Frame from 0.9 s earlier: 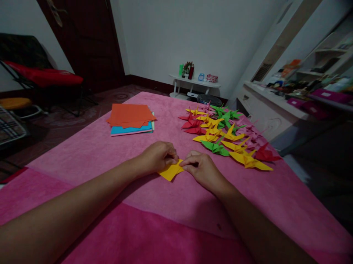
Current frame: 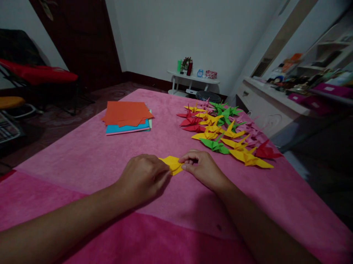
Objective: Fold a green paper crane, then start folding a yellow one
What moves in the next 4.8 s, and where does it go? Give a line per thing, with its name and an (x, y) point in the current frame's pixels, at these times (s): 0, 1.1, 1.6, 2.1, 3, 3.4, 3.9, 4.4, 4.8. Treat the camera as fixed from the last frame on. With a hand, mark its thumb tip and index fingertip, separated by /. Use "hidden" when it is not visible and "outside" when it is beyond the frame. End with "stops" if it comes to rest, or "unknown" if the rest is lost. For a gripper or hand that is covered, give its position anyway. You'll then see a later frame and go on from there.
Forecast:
partly folded yellow paper: (173, 165) (169, 166) (166, 166) (164, 167) (169, 166) (169, 166) (169, 166) stops
left hand: (168, 173)/(169, 174) (159, 171)/(159, 176) (156, 169)/(157, 173) (160, 164)/(158, 169) (160, 169)/(157, 170) (160, 169)/(156, 171) (158, 169)/(156, 170) stops
right hand: (183, 166)/(178, 163) (175, 166)/(175, 167) (172, 165)/(172, 167) (172, 165)/(172, 167) (178, 167)/(176, 164) (179, 164)/(177, 165) (179, 163)/(178, 164) (178, 164)/(173, 165) (177, 164)/(168, 166)

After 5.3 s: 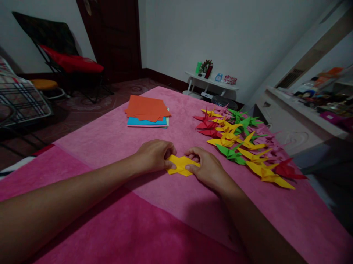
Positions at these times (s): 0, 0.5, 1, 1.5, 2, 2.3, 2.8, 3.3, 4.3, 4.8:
partly folded yellow paper: (181, 165) (183, 166) (190, 153) (197, 150) (193, 152) (195, 152) (190, 148) (189, 149) (189, 154) (188, 150)
left hand: (174, 167)/(173, 157) (173, 162)/(170, 163) (190, 145)/(183, 136) (201, 148)/(196, 147) (191, 138)/(187, 150) (195, 139)/(194, 148) (196, 145)/(193, 144) (195, 146)/(192, 145) (188, 137)/(188, 151) (200, 156)/(195, 152)
right hand: (188, 166)/(186, 156) (189, 169)/(196, 171) (190, 157)/(195, 161) (195, 152)/(197, 156) (191, 154)/(193, 157) (193, 153)/(194, 157) (197, 150)/(194, 156) (190, 156)/(188, 160) (187, 158)/(186, 163) (188, 157)/(187, 163)

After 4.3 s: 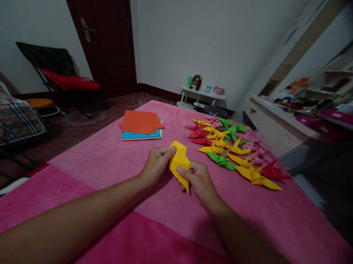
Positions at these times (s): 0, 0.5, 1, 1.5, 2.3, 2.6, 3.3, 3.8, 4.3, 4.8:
left hand: (178, 148)/(179, 160) (189, 164)/(185, 160) (185, 155)/(177, 160) (176, 143)/(180, 159) (185, 153)/(181, 164) (185, 154)/(184, 167) (186, 154)/(184, 166) (186, 155)/(185, 166) (189, 169)/(187, 150) (186, 165)/(184, 147)
right hand: (177, 167)/(177, 172) (179, 166)/(179, 172) (175, 171)/(177, 176) (177, 168)/(178, 173) (193, 155)/(191, 156) (193, 155)/(189, 153) (189, 160)/(190, 164) (187, 163)/(189, 163) (188, 164)/(194, 157) (195, 159)/(199, 148)

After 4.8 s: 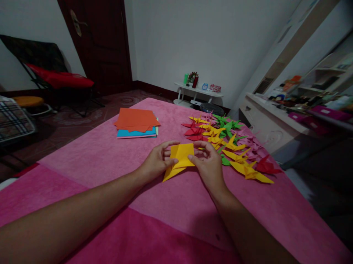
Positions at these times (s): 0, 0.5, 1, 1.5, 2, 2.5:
partly folded yellow paper: (181, 158) (181, 158) (180, 164) (179, 166) (178, 168) (178, 170)
left hand: (182, 162)/(180, 144) (182, 161)/(181, 142) (179, 164)/(181, 149) (174, 161)/(177, 157) (177, 172)/(181, 164) (174, 172)/(178, 168)
right hand: (190, 156)/(194, 144) (190, 153)/(190, 150) (182, 164)/(181, 161) (185, 162)/(185, 159) (181, 171)/(182, 159) (180, 173)/(181, 163)

